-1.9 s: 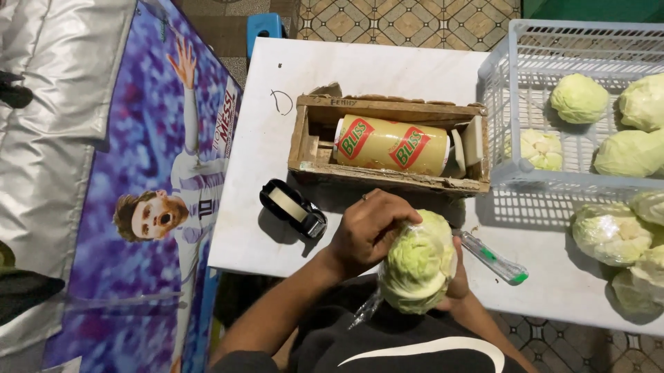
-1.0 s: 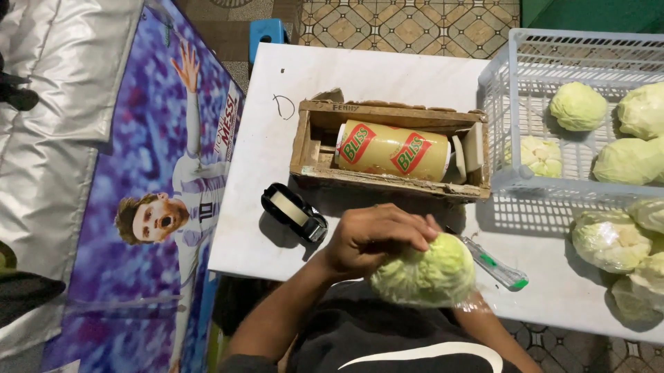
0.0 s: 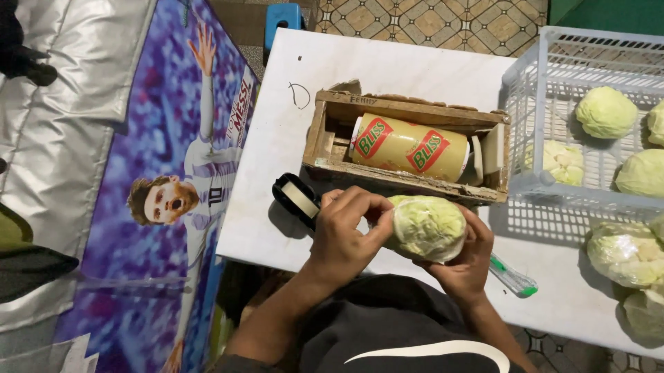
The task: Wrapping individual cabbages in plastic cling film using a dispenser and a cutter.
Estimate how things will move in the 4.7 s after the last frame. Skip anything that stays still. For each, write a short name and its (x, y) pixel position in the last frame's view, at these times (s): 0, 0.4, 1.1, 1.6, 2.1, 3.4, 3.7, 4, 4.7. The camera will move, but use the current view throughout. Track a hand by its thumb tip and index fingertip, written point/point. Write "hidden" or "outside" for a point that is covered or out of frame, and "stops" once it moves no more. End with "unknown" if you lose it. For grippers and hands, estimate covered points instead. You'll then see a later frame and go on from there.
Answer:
green cabbage in cling film: (426, 228) (425, 233) (346, 257) (280, 191) (256, 162) (267, 157) (320, 160) (336, 163) (336, 162)
left hand: (391, 211)/(390, 209) (397, 222)/(400, 219) (310, 293)/(354, 225) (250, 209)/(274, 173) (266, 168)/(240, 162) (273, 175)/(240, 153) (323, 180)/(288, 141) (343, 180)/(307, 143) (345, 181)/(310, 140)
right hand: (413, 261)/(472, 210) (409, 260)/(472, 232) (367, 279)/(348, 224) (326, 194)/(327, 193) (315, 220)/(320, 222) (337, 222)/(333, 218) (345, 197)/(339, 162) (351, 184)/(349, 159) (345, 180)/(348, 163)

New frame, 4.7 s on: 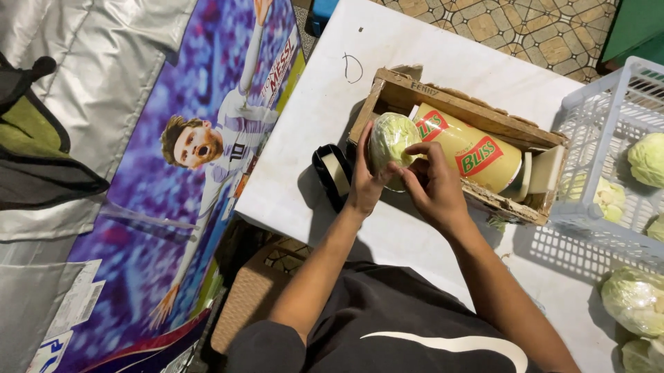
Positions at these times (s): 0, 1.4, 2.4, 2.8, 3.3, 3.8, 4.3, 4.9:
green cabbage in cling film: (395, 148) (405, 149) (405, 151) (404, 151) (409, 162) (473, 209) (469, 234) (479, 233)
left hand: (405, 170)/(370, 120) (410, 153)/(378, 120) (410, 160)/(377, 122) (410, 158)/(377, 121) (416, 179)/(380, 131) (459, 212)/(459, 178) (479, 208)/(483, 203) (476, 205)/(487, 185)
right hand: (399, 169)/(407, 152) (420, 171)/(432, 148) (420, 165)/(429, 153) (414, 172)/(429, 153) (444, 177)/(441, 165) (528, 209)/(470, 173) (531, 233)/(482, 183) (528, 245)/(489, 191)

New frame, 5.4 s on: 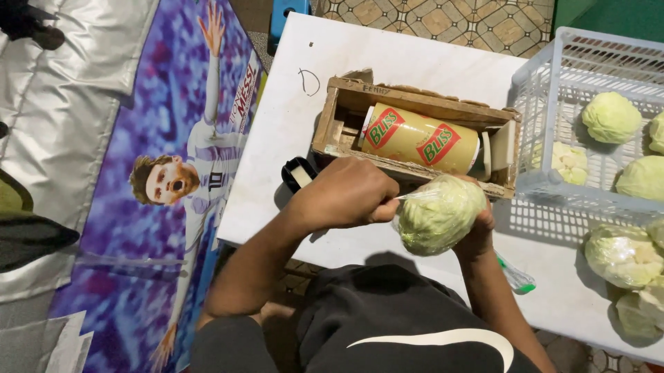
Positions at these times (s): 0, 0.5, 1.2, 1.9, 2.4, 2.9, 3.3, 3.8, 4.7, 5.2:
green cabbage in cling film: (441, 214) (463, 208) (462, 205) (459, 209) (456, 212) (447, 216) (446, 216) (436, 230) (424, 182) (409, 166)
left hand: (395, 200)/(374, 205) (417, 215)/(430, 196) (421, 218)/(421, 195) (420, 219)/(417, 215) (415, 204)/(415, 209) (433, 252)/(423, 229) (430, 216)/(434, 220) (418, 191)/(415, 191) (443, 180)/(433, 178) (423, 141)/(420, 136)
right hand: (495, 209)/(455, 170) (510, 206)/(469, 171) (507, 206)/(468, 175) (506, 205)/(469, 175) (503, 215)/(467, 181) (487, 222)/(467, 192) (472, 227)/(470, 197) (466, 242)/(461, 205) (437, 209)/(450, 168) (427, 157)/(424, 158)

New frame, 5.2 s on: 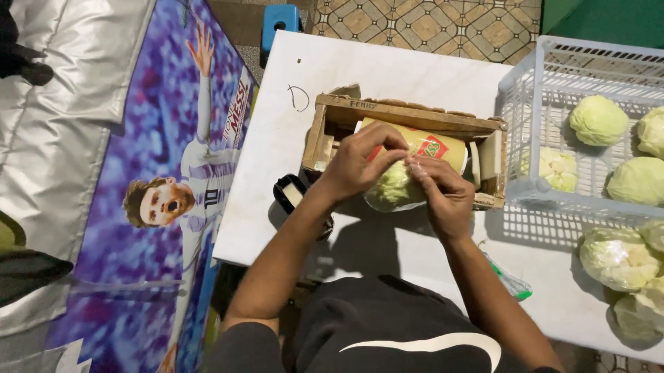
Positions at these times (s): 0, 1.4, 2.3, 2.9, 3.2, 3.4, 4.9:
green cabbage in cling film: (396, 182) (391, 195) (397, 196) (400, 194) (401, 192) (397, 191) (401, 248)
left hand: (408, 159)/(406, 154) (392, 178)/(393, 174) (393, 203)/(390, 195) (389, 194)/(386, 191) (389, 188)/(383, 185) (387, 175)/(383, 173) (405, 240)/(405, 243)
right hand: (414, 173)/(412, 173) (402, 186)/(401, 182) (405, 187)/(407, 184) (412, 184)/(414, 180) (413, 183)/(414, 180) (407, 184)/(410, 179) (418, 201)/(398, 232)

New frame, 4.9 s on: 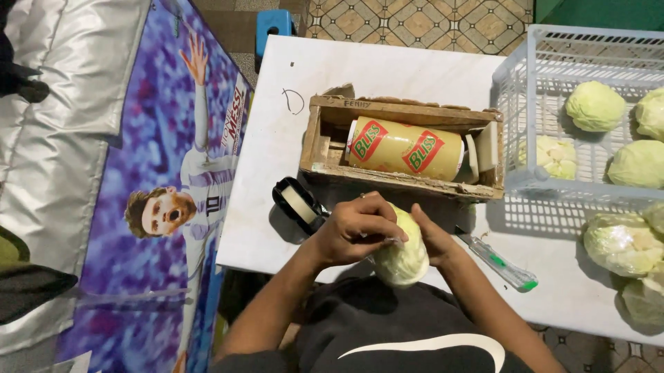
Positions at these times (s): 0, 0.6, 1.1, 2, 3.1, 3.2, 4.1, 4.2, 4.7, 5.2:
green cabbage in cling film: (399, 246) (411, 233) (418, 239) (420, 242) (434, 244) (432, 249) (433, 268) (420, 264) (411, 227) (409, 252)
left hand: (402, 237)/(402, 240) (369, 233)/(379, 228) (376, 235)/(380, 223) (383, 237)/(389, 225) (397, 219)/(398, 214) (399, 221)/(401, 218) (410, 247)/(416, 241) (395, 234)/(399, 227) (379, 215)/(383, 212) (396, 234)/(399, 231)
right hand: (415, 198)/(397, 230) (440, 239)/(412, 214) (439, 272)/(431, 199) (437, 274)/(439, 207) (447, 281)/(459, 215) (451, 285)/(458, 217) (478, 265)/(432, 210) (459, 270)/(424, 207) (435, 254)/(462, 217) (440, 204)/(420, 194)

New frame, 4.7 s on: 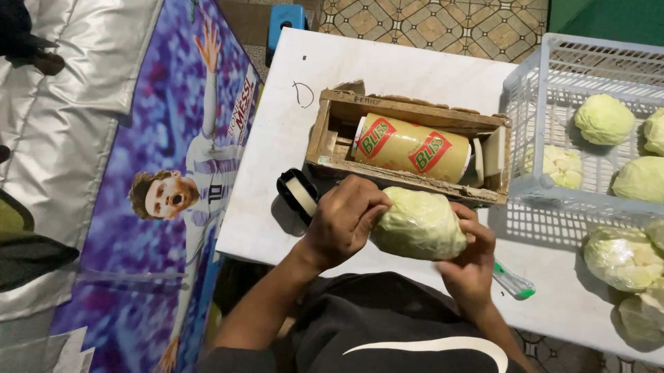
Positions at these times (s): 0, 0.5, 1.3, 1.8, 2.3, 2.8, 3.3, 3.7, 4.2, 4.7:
green cabbage in cling film: (417, 224) (411, 251) (391, 213) (409, 210) (414, 227) (374, 232) (387, 194) (394, 212) (398, 224) (334, 189)
left hand: (388, 208)/(392, 205) (403, 227)/(406, 225) (385, 200)/(384, 199) (381, 204)/(377, 182) (388, 234)/(380, 183) (352, 267)/(362, 182) (378, 214)/(352, 175) (381, 214)/(367, 182) (400, 219)/(388, 185) (308, 180)/(342, 171)
right hand: (438, 254)/(468, 218) (444, 207)/(425, 196) (413, 223)/(404, 192) (427, 231)/(437, 190) (431, 258)/(441, 187) (393, 212)/(390, 189) (410, 219)/(410, 163) (423, 219)/(399, 169) (397, 188)/(378, 182) (381, 178)/(376, 183)

